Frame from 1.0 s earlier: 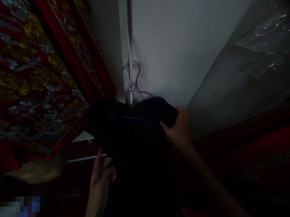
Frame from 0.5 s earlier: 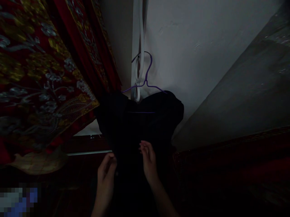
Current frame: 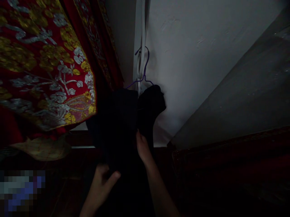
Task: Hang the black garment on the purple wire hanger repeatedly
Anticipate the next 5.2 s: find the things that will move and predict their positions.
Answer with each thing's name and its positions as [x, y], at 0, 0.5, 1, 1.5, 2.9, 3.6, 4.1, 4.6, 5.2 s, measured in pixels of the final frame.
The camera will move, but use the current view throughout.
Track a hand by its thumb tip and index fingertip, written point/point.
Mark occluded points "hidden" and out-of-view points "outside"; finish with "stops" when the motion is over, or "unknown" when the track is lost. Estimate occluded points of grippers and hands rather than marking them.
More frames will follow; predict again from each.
black garment: [125, 145] [122, 144] [140, 141] [138, 141] [146, 140] [136, 149] [146, 144] [138, 148] [143, 176]
left hand: [117, 171]/[112, 169] [101, 157]/[85, 154] [142, 147]/[142, 145] [137, 149]/[140, 149] [130, 94]/[129, 92] [88, 108]/[90, 108] [103, 108]/[102, 109] [109, 121]/[111, 123] [150, 148]/[152, 148]
right hand: [136, 129]/[134, 141] [140, 148]/[142, 156] [143, 143]/[143, 153] [138, 149]/[138, 156] [155, 117]/[155, 123] [147, 157]/[149, 165] [172, 150]/[174, 159] [149, 147]/[151, 155] [159, 145]/[146, 146]

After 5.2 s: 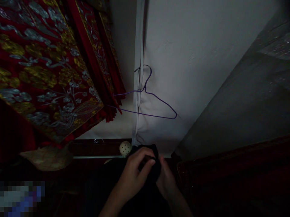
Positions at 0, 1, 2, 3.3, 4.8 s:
black garment: [144, 187] [130, 168] [141, 166] [148, 150] [140, 169]
purple wire hanger: [143, 101] [143, 101] [152, 107] [143, 101] [129, 112]
left hand: [151, 157]/[153, 157] [122, 147]/[121, 152] [118, 110]/[127, 103] [115, 102]/[113, 103] [96, 124]/[96, 113]
right hand: [160, 155]/[147, 156] [145, 116]/[145, 119] [156, 132]/[153, 134] [189, 108]/[176, 116] [177, 106]/[173, 112]

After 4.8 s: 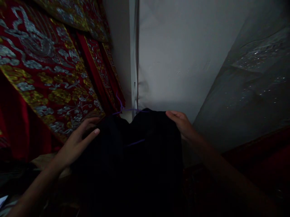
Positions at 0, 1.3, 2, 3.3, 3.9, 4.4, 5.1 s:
black garment: [136, 166] [120, 162] [120, 160] [130, 155] [137, 159] [129, 158] [138, 169]
purple wire hanger: [127, 119] [134, 109] stops
left hand: [100, 130]/[100, 120] [109, 164]/[108, 163] [116, 175]/[112, 168] [140, 176]/[144, 177] [134, 121]/[136, 114] [79, 113]/[82, 114] [119, 150]/[121, 149]
right hand: [165, 112]/[164, 117] [129, 162]/[129, 163] [126, 169]/[126, 167] [137, 125]/[134, 131] [141, 115]/[137, 123] [137, 144]/[137, 152] [152, 163]/[150, 161]

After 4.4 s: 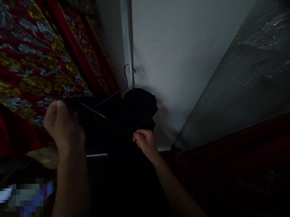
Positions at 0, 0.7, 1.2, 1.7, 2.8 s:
black garment: [125, 151] [135, 159] [135, 175] [134, 162] [127, 168]
purple wire hanger: [127, 99] [127, 99] [127, 99] [127, 99] [137, 107]
left hand: [64, 106]/[68, 107] [114, 142]/[117, 141] [135, 147]/[141, 143] [132, 154]/[131, 151] [101, 133]/[100, 132]
right hand: [134, 135]/[134, 143] [149, 153]/[147, 151] [141, 154]/[141, 153] [135, 112]/[132, 109] [149, 132]/[145, 132]

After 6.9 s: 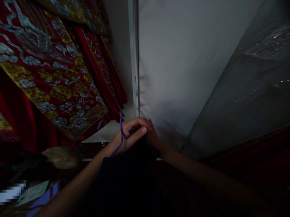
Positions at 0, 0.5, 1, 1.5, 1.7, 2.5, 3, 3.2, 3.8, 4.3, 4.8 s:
black garment: [129, 181] [133, 143] [129, 150] [128, 152] [128, 153] [129, 155] [134, 149] [132, 151] [139, 152] [130, 149] [148, 161]
purple wire hanger: [121, 145] [156, 95] [138, 106] stops
right hand: [137, 138]/[136, 120] [172, 117]/[172, 103] [162, 131]/[161, 109] [144, 158]/[142, 160] [143, 159]/[140, 159] [152, 165]/[152, 172] [142, 162]/[142, 171] [142, 146]/[142, 153] [142, 112]/[141, 119] [139, 136]/[141, 140] [134, 175]/[137, 183]

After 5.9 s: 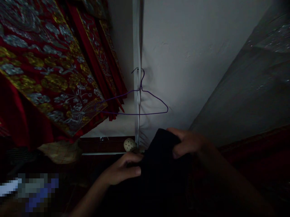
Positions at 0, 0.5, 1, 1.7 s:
black garment: [156, 175] [132, 164] [136, 168] [144, 168]
purple wire hanger: [138, 100] [138, 100] [138, 100] [151, 101]
left hand: [144, 171]/[143, 172] [113, 139]/[111, 143] [113, 155]/[109, 162] [129, 102]/[128, 96]

